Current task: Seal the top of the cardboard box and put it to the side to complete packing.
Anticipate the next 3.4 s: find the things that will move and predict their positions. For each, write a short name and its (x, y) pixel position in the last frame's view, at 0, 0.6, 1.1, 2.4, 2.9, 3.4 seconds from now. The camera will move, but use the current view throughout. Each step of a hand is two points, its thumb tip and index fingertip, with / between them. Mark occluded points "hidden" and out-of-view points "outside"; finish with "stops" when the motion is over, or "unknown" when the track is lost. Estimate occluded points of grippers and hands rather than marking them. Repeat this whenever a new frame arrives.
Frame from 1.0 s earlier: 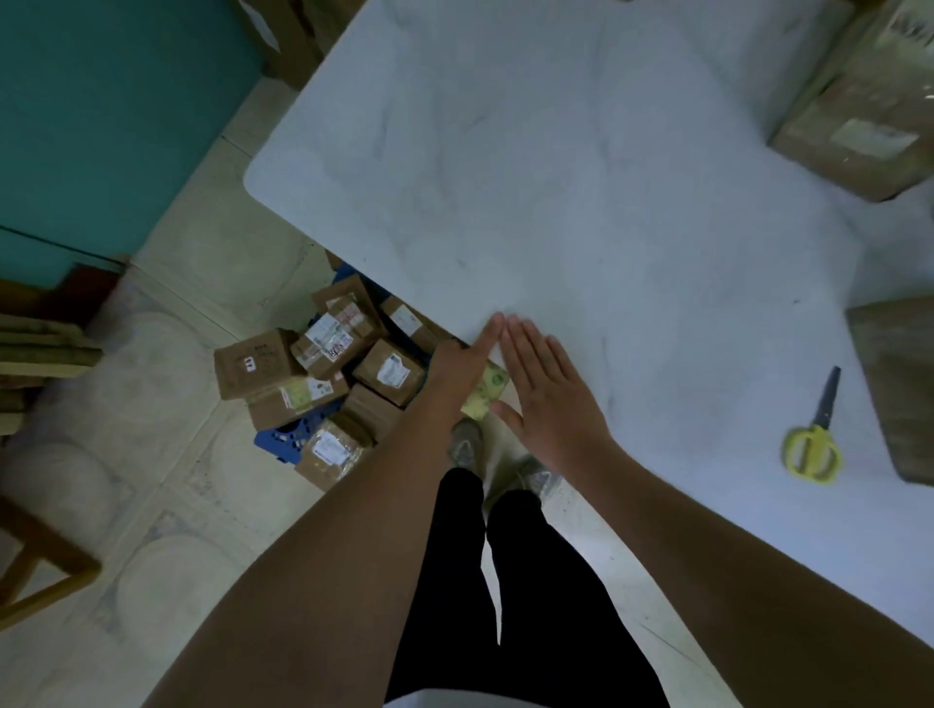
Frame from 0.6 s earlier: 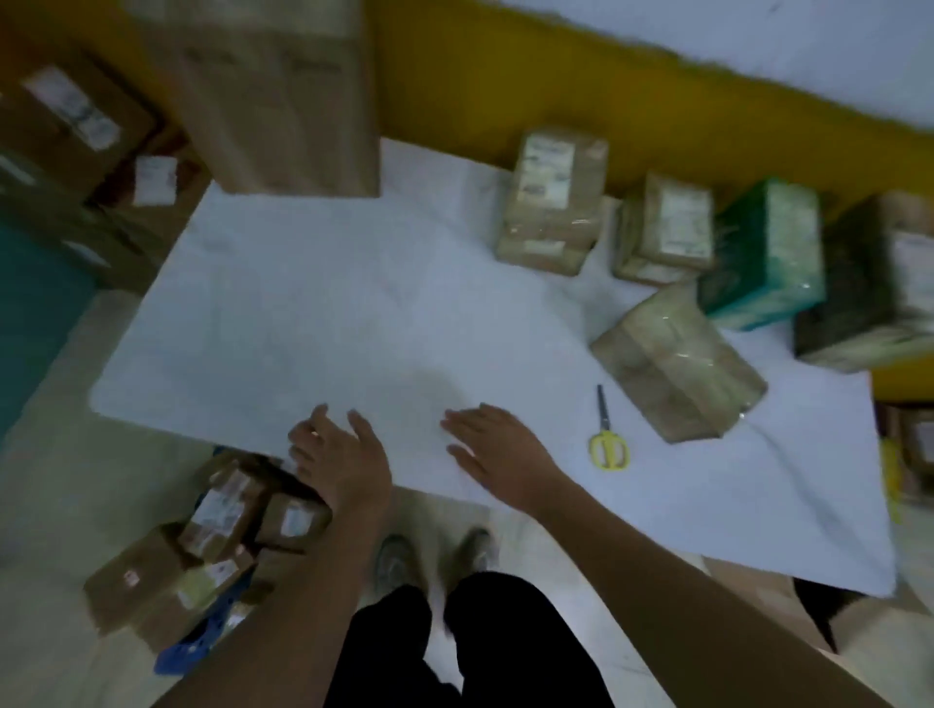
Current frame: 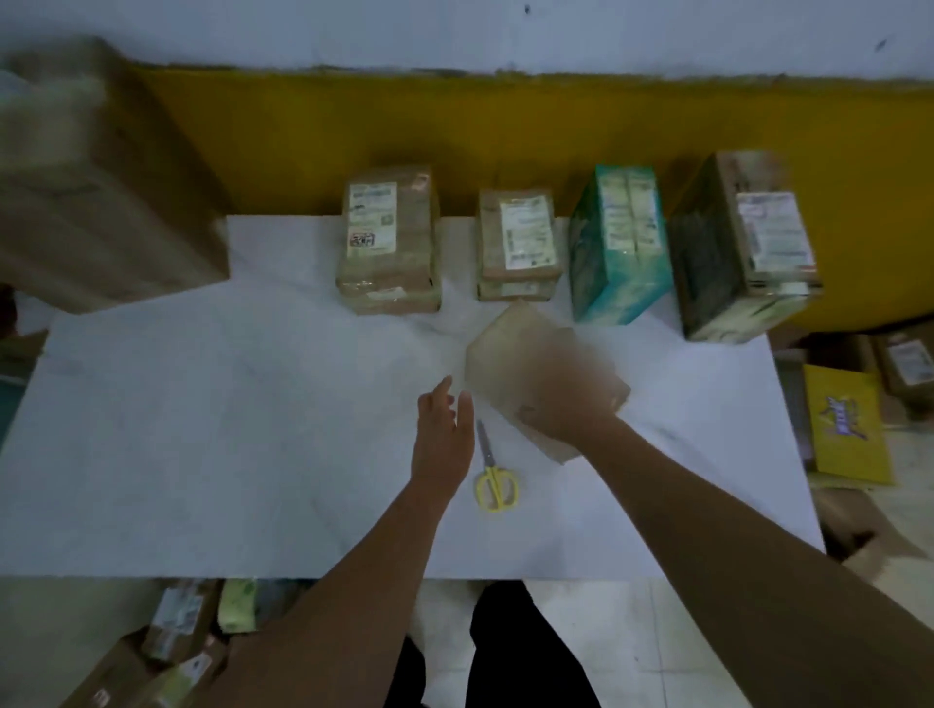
small taped cardboard box with red-stamped label: (540, 380) (516, 198) (558, 71) outside (314, 193) (327, 254)
left hand: (464, 394)/(451, 377) (567, 161)/(527, 156) outside outside (212, 176)/(192, 154) (215, 239)/(229, 243)
right hand: (515, 406)/(530, 327) (613, 136)/(690, 31) outside outside (219, 134)/(288, 159) (259, 234)/(277, 240)

